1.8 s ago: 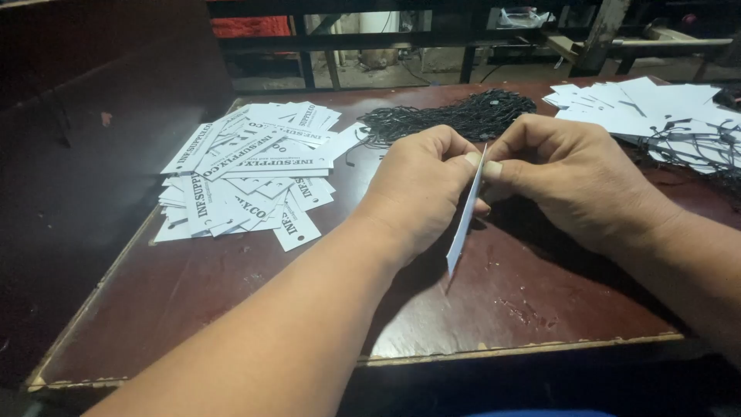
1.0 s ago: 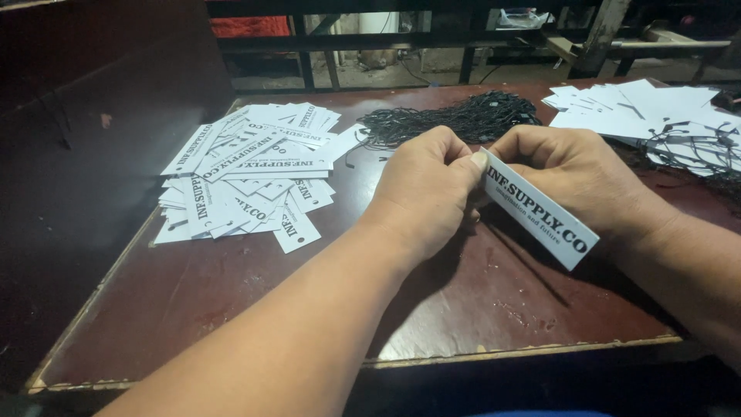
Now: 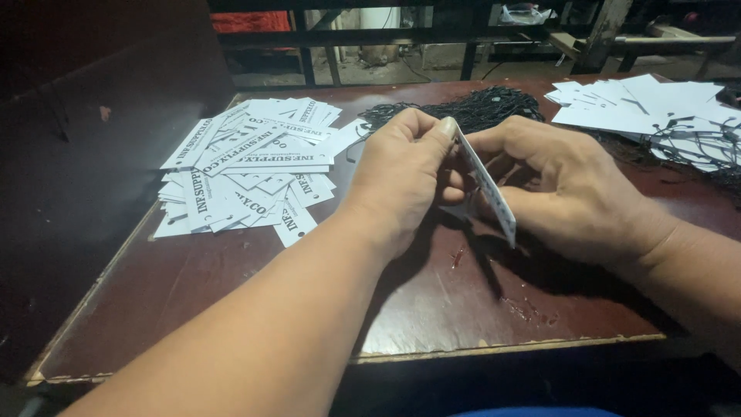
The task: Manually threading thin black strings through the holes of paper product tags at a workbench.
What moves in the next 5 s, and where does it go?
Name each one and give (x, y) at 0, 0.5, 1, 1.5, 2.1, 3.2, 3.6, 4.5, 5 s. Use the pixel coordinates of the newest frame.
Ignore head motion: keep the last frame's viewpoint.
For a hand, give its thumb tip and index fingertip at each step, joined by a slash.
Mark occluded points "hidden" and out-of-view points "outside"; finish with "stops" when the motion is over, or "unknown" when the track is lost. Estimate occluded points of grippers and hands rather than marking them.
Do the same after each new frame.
white INF.SUPPLY.CO paper tag: (485, 185) (518, 138) (540, 113) (540, 108) (555, 87) (619, 64) (629, 74) (654, 98) (654, 98)
thin black string: (469, 197) (473, 181) (477, 177) (480, 178) (463, 139) (491, 146) hidden hidden hidden
left hand: (454, 121)/(449, 143) (453, 146)/(461, 156) (461, 145)/(470, 158) (469, 158)/(467, 169) (416, 131)/(445, 126) (435, 178)/(437, 183) (437, 170)/(444, 186) (446, 169)/(444, 187) (448, 170)/(444, 186)
right hand: (459, 205)/(447, 156) (487, 168)/(471, 191) (488, 155)/(467, 183) (501, 143)/(479, 153) (501, 153)/(503, 148) (554, 116)/(565, 109) (581, 116)/(573, 114) (716, 67)/outside (503, 139)/(506, 119)

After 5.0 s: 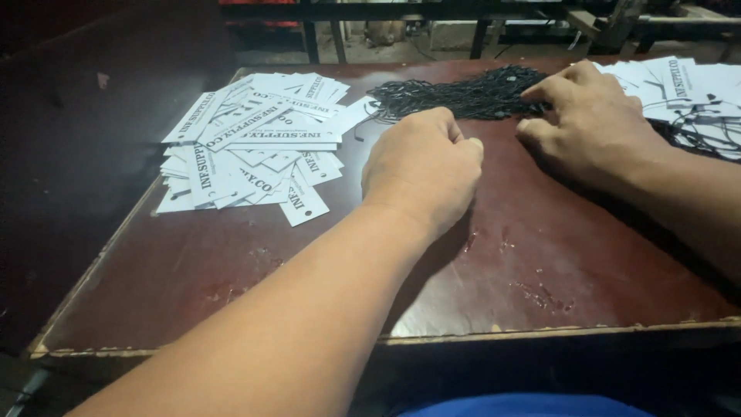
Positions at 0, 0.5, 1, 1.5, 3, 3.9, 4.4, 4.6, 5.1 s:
left hand: (462, 149)/(457, 166) (461, 146)/(458, 166) (460, 145)/(457, 166) (462, 147)/(459, 166) (527, 177)/(485, 163) (496, 145)/(457, 140) stops
right hand: (519, 120)/(523, 99) (521, 121)/(514, 125) (509, 135)/(496, 128) (504, 134)/(496, 115) (513, 131)/(512, 129) (520, 129)/(514, 124) (519, 130)/(517, 127) (521, 128)/(541, 133) (530, 127)/(552, 136)

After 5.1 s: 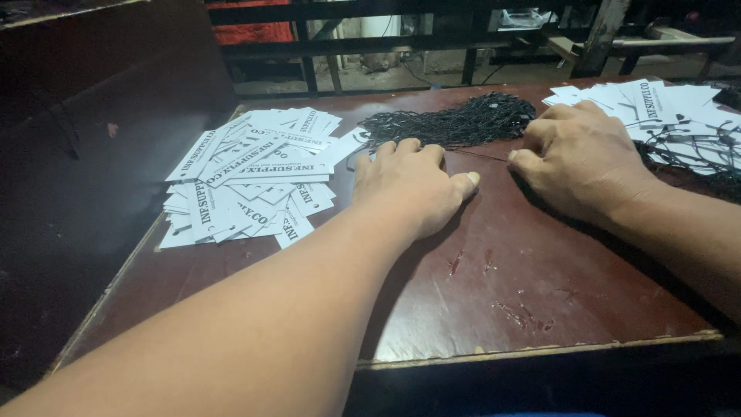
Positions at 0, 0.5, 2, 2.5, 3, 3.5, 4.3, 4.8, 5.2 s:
thin black string: (479, 155) (477, 153) (486, 153) (491, 149) (493, 150) (495, 149) hidden hidden hidden
left hand: (474, 171)/(440, 164) (473, 172)/(439, 164) (471, 171)/(433, 164) (470, 171)/(433, 166) (470, 172)/(434, 165) (472, 171)/(435, 166) (470, 172)/(433, 164) outside outside/(310, 0)
right hand: (511, 153)/(533, 161) (508, 160)/(509, 149) (502, 165)/(499, 159) (504, 163)/(501, 156) (506, 161)/(503, 153) (506, 160)/(511, 163) (486, 167)/(477, 145) (499, 168)/(495, 164) (496, 170)/(493, 166)

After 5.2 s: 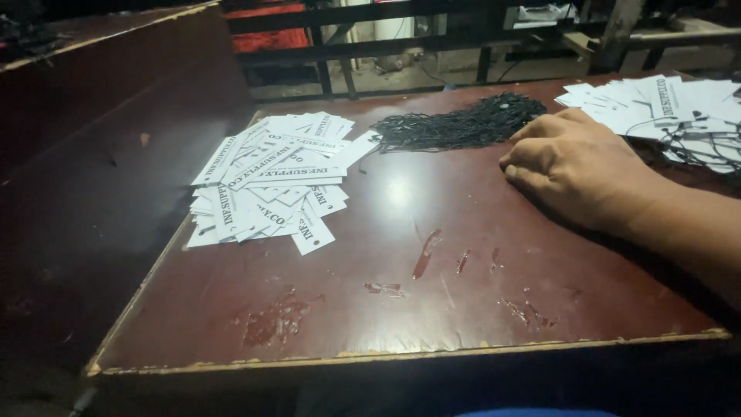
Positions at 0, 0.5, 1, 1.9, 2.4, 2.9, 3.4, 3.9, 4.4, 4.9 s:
left hand: (339, 2)/(316, 21) (317, 38)/(304, 50) (292, 79)/(286, 89) (267, 186)/(273, 171) (272, 187)/(279, 182) (273, 189)/(281, 184) (272, 186)/(280, 186) (290, 191)/(294, 198) (288, 206)/(294, 189) (302, 179)/(291, 178)
right hand: (506, 173)/(503, 169) (509, 173)/(509, 169) (512, 171)/(513, 176) (519, 169)/(527, 178) (552, 153)/(550, 146) (524, 162)/(520, 161) (532, 143)/(541, 158) (522, 170)/(530, 155) (535, 158)/(535, 156) (531, 157)/(539, 156)

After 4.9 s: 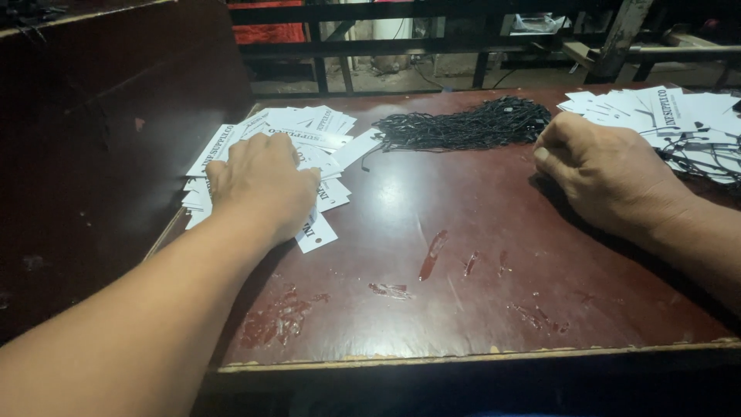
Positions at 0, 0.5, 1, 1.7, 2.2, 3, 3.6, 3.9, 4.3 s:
white INF.SUPPLY.CO paper tag: (291, 157) (289, 152) (276, 141) (280, 146) (283, 136) (287, 152) (291, 150) (283, 132) (299, 127)
left hand: (307, 169)/(294, 168) (285, 149)/(269, 166) (263, 146)/(266, 142) (260, 148)/(263, 159) (272, 145)/(263, 160) (248, 155)/(270, 140) (266, 151)/(257, 155) (253, 150)/(252, 128) (279, 133)/(263, 132)

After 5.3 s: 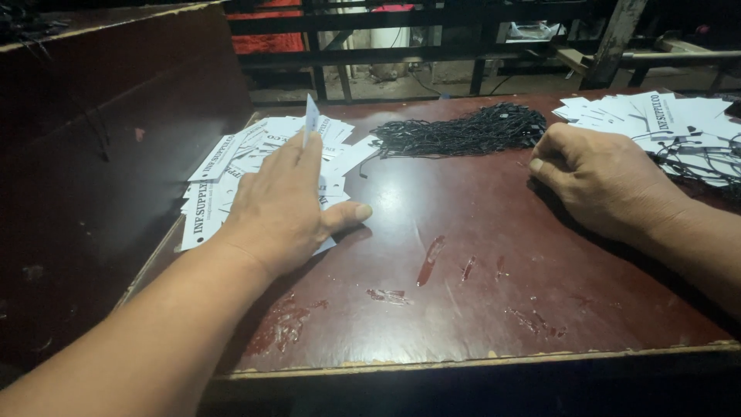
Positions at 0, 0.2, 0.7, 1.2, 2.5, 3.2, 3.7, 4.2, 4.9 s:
thin black string: hidden hidden hidden hidden hidden hidden hidden (500, 153) (483, 156)
white INF.SUPPLY.CO paper tag: (311, 133) (291, 130) (297, 149) (294, 148) (281, 138) (310, 143) (430, 148) (447, 159) (475, 143)
left hand: (366, 208)/(316, 135) (347, 194)/(296, 133) (354, 223)/(304, 141) (357, 227)/(298, 143) (272, 175)/(286, 138) (294, 183)/(279, 184) (423, 167)/(432, 132) (433, 132)/(459, 116) (473, 168)/(474, 130)
right hand: (531, 163)/(536, 169) (531, 164)/(536, 169) (531, 164)/(537, 170) (531, 166)/(538, 169) (532, 164)/(538, 168) (530, 166)/(539, 171) (530, 160)/(538, 162) (507, 150)/(513, 152) (489, 163)/(485, 156)

